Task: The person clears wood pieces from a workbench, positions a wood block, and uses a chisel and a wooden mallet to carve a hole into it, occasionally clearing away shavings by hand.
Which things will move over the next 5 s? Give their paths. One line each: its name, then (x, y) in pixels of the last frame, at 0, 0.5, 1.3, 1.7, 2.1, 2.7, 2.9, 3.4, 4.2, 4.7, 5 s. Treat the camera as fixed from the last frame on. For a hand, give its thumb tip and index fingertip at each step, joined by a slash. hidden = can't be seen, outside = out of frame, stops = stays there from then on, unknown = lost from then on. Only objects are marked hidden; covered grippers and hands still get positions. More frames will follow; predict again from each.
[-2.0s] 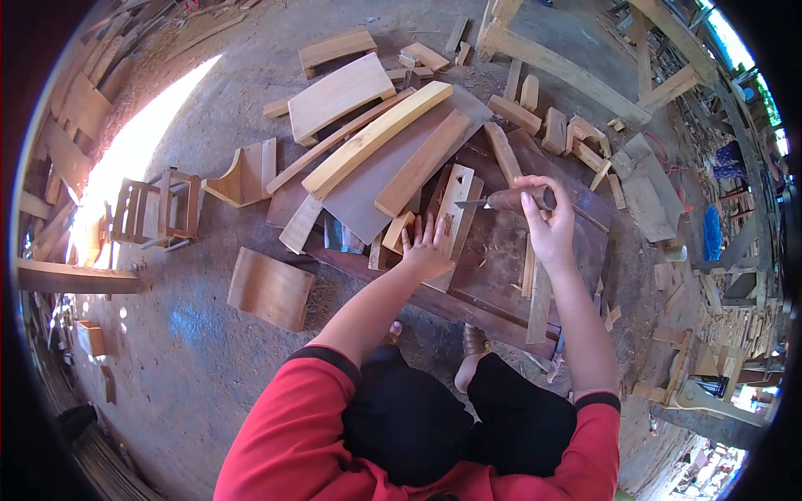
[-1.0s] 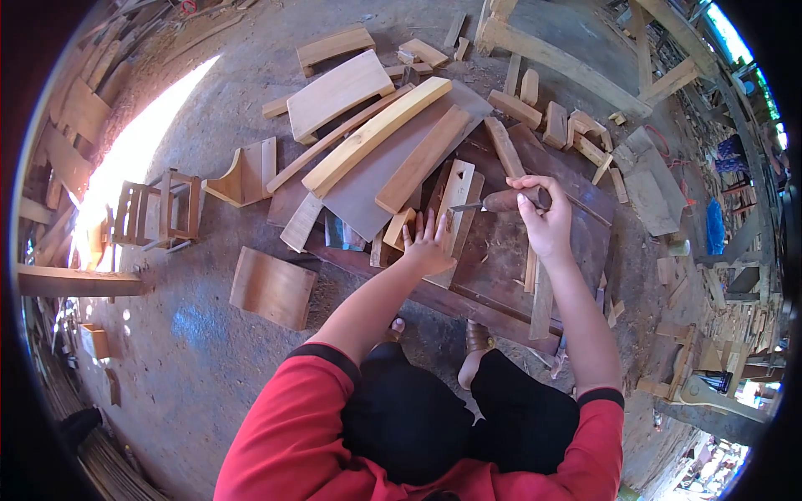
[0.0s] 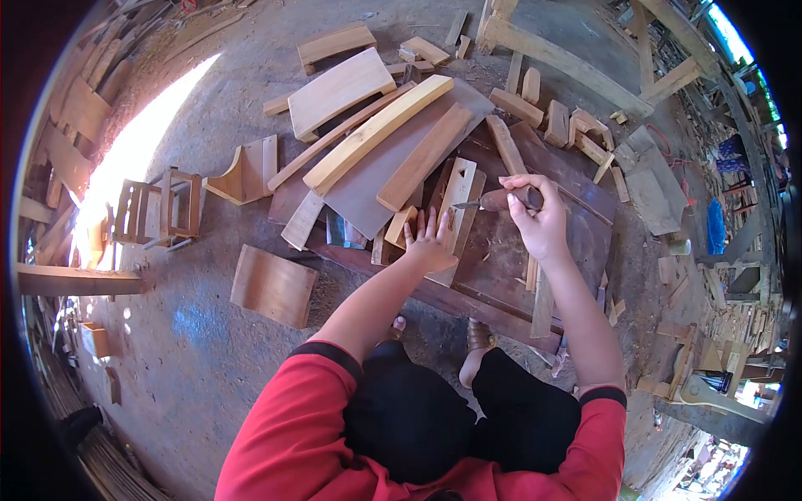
wood-handled chisel: (495, 200) (492, 201) (491, 197) (485, 194) (496, 188) (503, 165) (504, 170) stops
long flat wooden mallet stick: (544, 281) (544, 281) (544, 281) (544, 281) (544, 281) (544, 281) (544, 281) (559, 254) (557, 173) (576, 166) (555, 174)
right hand: (512, 198)/(515, 184) (506, 198)/(509, 185) (505, 191)/(507, 179) (490, 185)/(495, 171) (496, 183)/(506, 163) (499, 172)/(523, 134) (534, 191)/(556, 176) (546, 273)/(566, 266) (557, 207)/(574, 202) (568, 202)/(585, 202) (553, 214)/(569, 211)

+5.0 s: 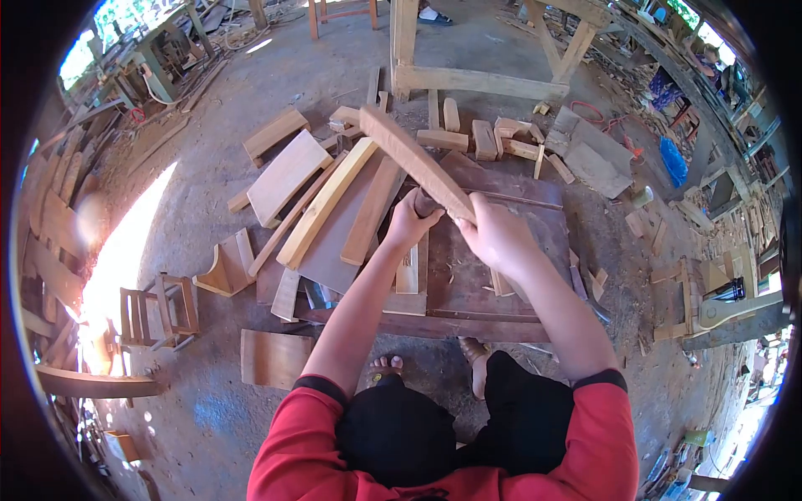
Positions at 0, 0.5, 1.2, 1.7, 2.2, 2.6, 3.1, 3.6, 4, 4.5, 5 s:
long flat wooden mallet stick: (441, 185) (499, 141) (488, 153) (474, 163) (450, 189) (470, 177) (518, 142) (526, 143) (485, 157) (454, 196) (508, 149)
right hand: (463, 217)/(477, 209) (492, 182)/(499, 174) (486, 197)/(493, 186) (471, 210)/(488, 197) (466, 222)/(475, 213) (480, 211)/(494, 202) (502, 189)/(507, 185) (517, 184)/(526, 180) (484, 210)/(501, 201) (476, 227)/(492, 217) (514, 195)/(528, 196)

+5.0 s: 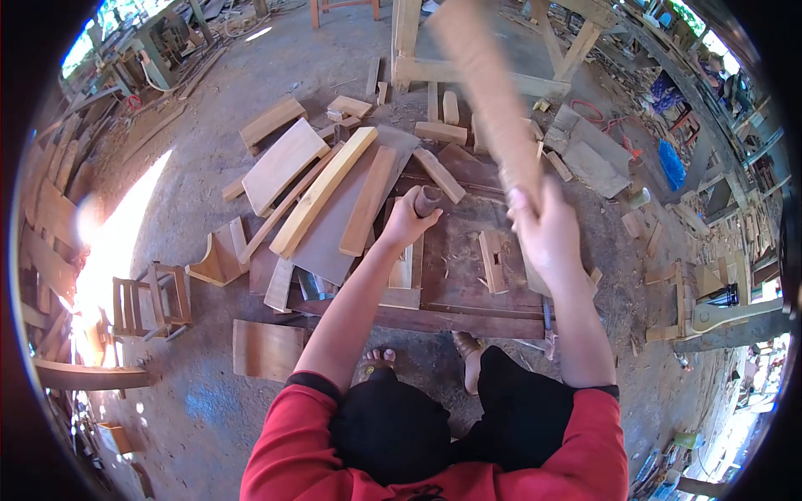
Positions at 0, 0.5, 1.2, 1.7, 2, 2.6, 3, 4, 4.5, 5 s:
wood-handled chisel: (426, 202) (428, 205) (427, 204) (427, 203) (419, 198) (423, 197) (441, 209) (420, 211) stops
long flat wooden mallet stick: (511, 144) (515, 145) (496, 255) (491, 248) stops
left hand: (440, 214)/(432, 200) (441, 215)/(431, 203) (443, 212)/(432, 202) (441, 211)/(434, 201) (435, 217)/(428, 196) (416, 277)/(392, 246) (415, 277)/(393, 247) (418, 284)/(392, 247) unknown
right hand: (515, 191)/(529, 193) (508, 197)/(522, 198) (499, 263)/(510, 274) (440, 191)/(456, 166) (409, 193)/(422, 184) (427, 158)/(447, 156) (461, 175)/(474, 183) (436, 194)/(443, 182) (435, 203)/(442, 185) (412, 225)/(419, 204)

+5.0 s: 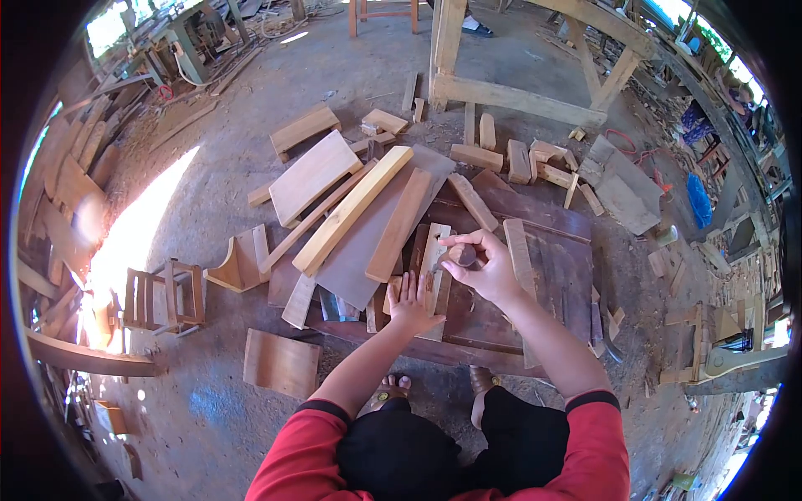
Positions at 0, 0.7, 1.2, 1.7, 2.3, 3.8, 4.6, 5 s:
right hand: (447, 265)/(457, 244) (463, 250)/(470, 247) (463, 246)/(470, 244) (452, 251)/(460, 244) (434, 264)/(446, 253) (459, 235)/(469, 236) (456, 244)/(462, 242) (444, 253)/(450, 250)

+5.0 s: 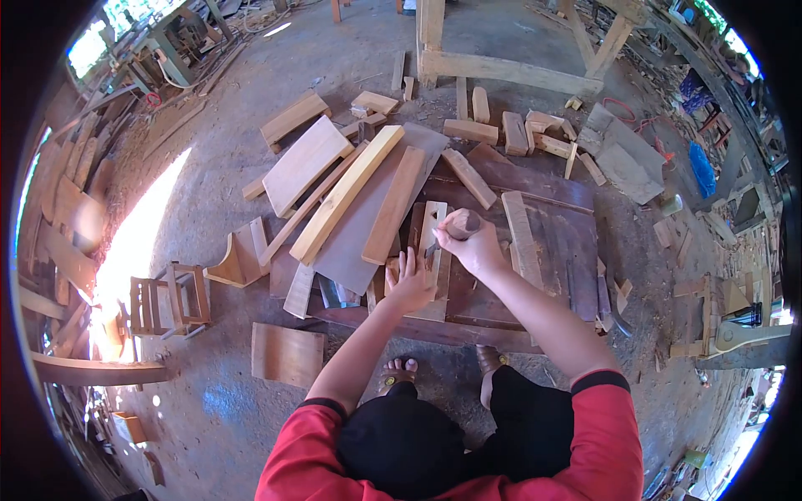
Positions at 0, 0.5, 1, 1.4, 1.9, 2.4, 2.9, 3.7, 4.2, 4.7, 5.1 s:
wood-handled chisel: (454, 230) (459, 219) (449, 210) (459, 213) (465, 215) (458, 215) (452, 215) (450, 212) (455, 214) stops
long flat wooden mallet stick: (526, 263) (526, 263) (526, 263) (524, 262) (535, 177) (485, 166) (425, 212) (446, 193) (484, 164) (471, 179) (463, 194)
left hand: (438, 292)/(417, 253) (485, 223)/(468, 182) (469, 216)/(453, 216) (479, 217)/(460, 217) (478, 222)/(467, 213) (470, 226)/(466, 208) (473, 222)/(460, 211) (465, 218)/(460, 200) (470, 223)/(459, 212) (471, 228)/(467, 216) (470, 226)/(467, 215)
right hand: (439, 231)/(445, 228) (441, 221)/(438, 214) (504, 256)/(530, 226) (523, 283)/(544, 260) (538, 195)/(544, 192) (512, 221)/(532, 205) (487, 241)/(507, 226) (502, 224)/(518, 205) (520, 206)/(532, 199) (500, 223)/(516, 210) (500, 229)/(513, 214)

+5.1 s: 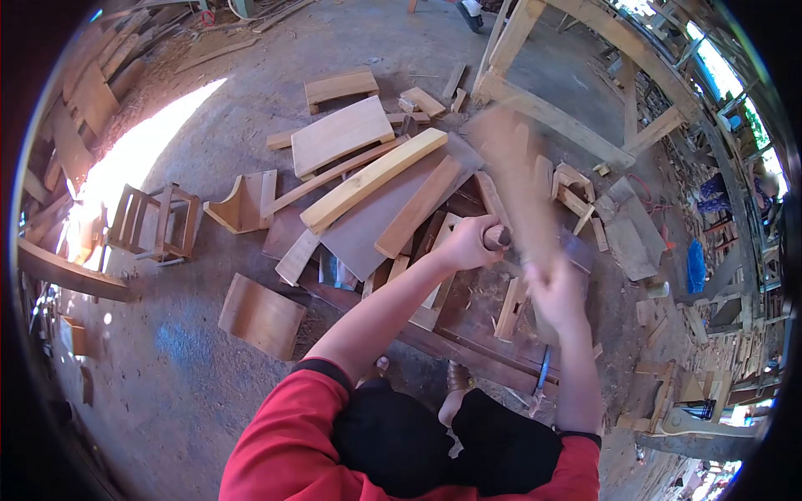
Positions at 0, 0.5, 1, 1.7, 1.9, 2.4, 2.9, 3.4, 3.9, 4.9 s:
wood-handled chisel: (494, 238) (493, 237) (492, 238) (487, 233) (486, 234) (480, 231) (478, 230) (462, 226) (446, 222) (428, 230)
long flat wooden mallet stick: (534, 225) (541, 224) (620, 218) (538, 264) (524, 298) (527, 301) (533, 296) stops
left hand: (499, 251)/(499, 240) (501, 249)/(497, 237) (499, 251)/(496, 241) (493, 247)/(493, 240) (496, 245)/(494, 238) (495, 240)/(490, 235) (493, 239)/(490, 233) (482, 235)/(475, 230) (468, 227)/(459, 221) (436, 217)/(429, 211)
right hand: (529, 263)/(542, 254) (549, 270)/(559, 265) (577, 258)/(580, 254) (532, 274)/(542, 276) (522, 296)/(529, 301) (523, 307)/(545, 298) (418, 334)/(411, 301) (419, 336)/(417, 295) (421, 341)/(416, 296) unknown

